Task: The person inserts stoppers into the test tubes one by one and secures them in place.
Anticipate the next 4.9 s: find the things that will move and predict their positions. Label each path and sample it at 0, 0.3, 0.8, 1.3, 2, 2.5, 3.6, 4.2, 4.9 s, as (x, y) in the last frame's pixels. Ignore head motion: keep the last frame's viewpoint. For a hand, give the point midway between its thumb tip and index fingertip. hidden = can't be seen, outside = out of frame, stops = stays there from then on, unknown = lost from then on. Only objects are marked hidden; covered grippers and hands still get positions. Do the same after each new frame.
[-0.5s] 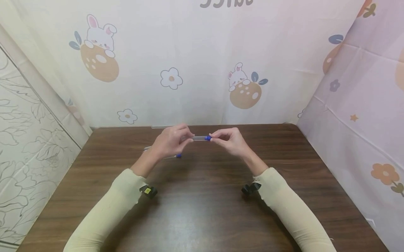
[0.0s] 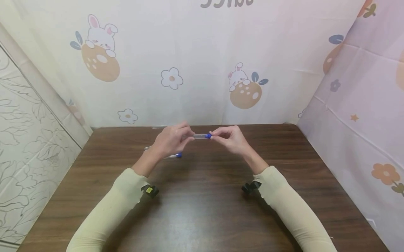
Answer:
clear test tube: (196, 137) (195, 137) (196, 137) (196, 136) (195, 137) (195, 137) (185, 135) (177, 129) (169, 122)
blue stopper: (209, 136) (209, 136) (208, 137) (209, 135) (208, 136) (207, 136) (199, 133) (191, 126) (182, 118)
left hand: (199, 138) (199, 138) (200, 138) (199, 138) (200, 139) (199, 138) (190, 136) (181, 129) (171, 123)
right hand: (216, 137) (216, 137) (216, 137) (217, 135) (216, 138) (216, 137) (228, 133) (235, 126) (236, 119)

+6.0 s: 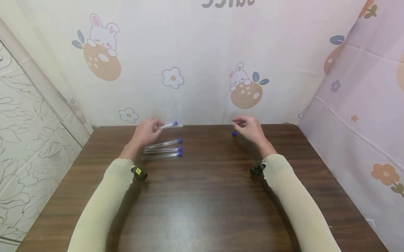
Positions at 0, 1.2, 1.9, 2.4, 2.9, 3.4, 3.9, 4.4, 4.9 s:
clear test tube: (163, 127) (164, 139) (164, 141) stops
blue stopper: (175, 123) (177, 135) (177, 138) stops
left hand: (167, 127) (171, 139) (170, 141) (170, 142) (170, 141) (170, 138) (169, 130) stops
right hand: (240, 123) (241, 133) (241, 134) (241, 135) (241, 135) (241, 134) (239, 133) (237, 133) (236, 134)

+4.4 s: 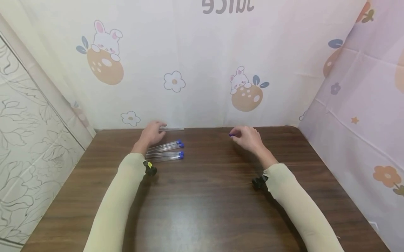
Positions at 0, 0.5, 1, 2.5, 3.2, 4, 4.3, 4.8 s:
blue stopper: (231, 136) (230, 136) (228, 135) (227, 134) (230, 132) (233, 129) stops
right hand: (238, 136) (237, 136) (235, 136) (235, 135) (238, 133) (241, 130) stops

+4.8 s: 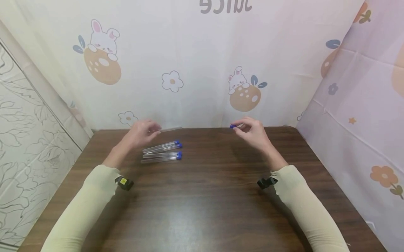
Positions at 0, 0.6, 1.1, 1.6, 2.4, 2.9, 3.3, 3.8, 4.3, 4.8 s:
clear test tube: (167, 130) (170, 130) (177, 133) (183, 134) (191, 136) (196, 136) stops
blue stopper: (232, 127) (230, 127) (225, 131) (219, 133) (214, 134) stops
left hand: (165, 131) (168, 133) (175, 136) (180, 137) (187, 137) (191, 138) stops
right hand: (240, 127) (238, 128) (233, 132) (227, 134) (221, 135) stops

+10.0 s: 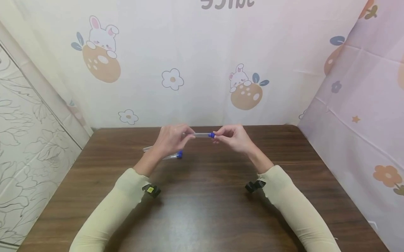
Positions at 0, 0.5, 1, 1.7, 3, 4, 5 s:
clear test tube: (198, 135) (198, 136) (198, 138) (197, 136) (197, 134) (177, 130) (166, 128)
blue stopper: (212, 135) (212, 136) (212, 138) (211, 136) (212, 133) (190, 128) (180, 125)
left hand: (200, 136) (201, 137) (201, 138) (199, 137) (199, 135) (179, 132) (168, 129)
right hand: (220, 137) (220, 139) (220, 141) (220, 137) (220, 134) (233, 136) (234, 137)

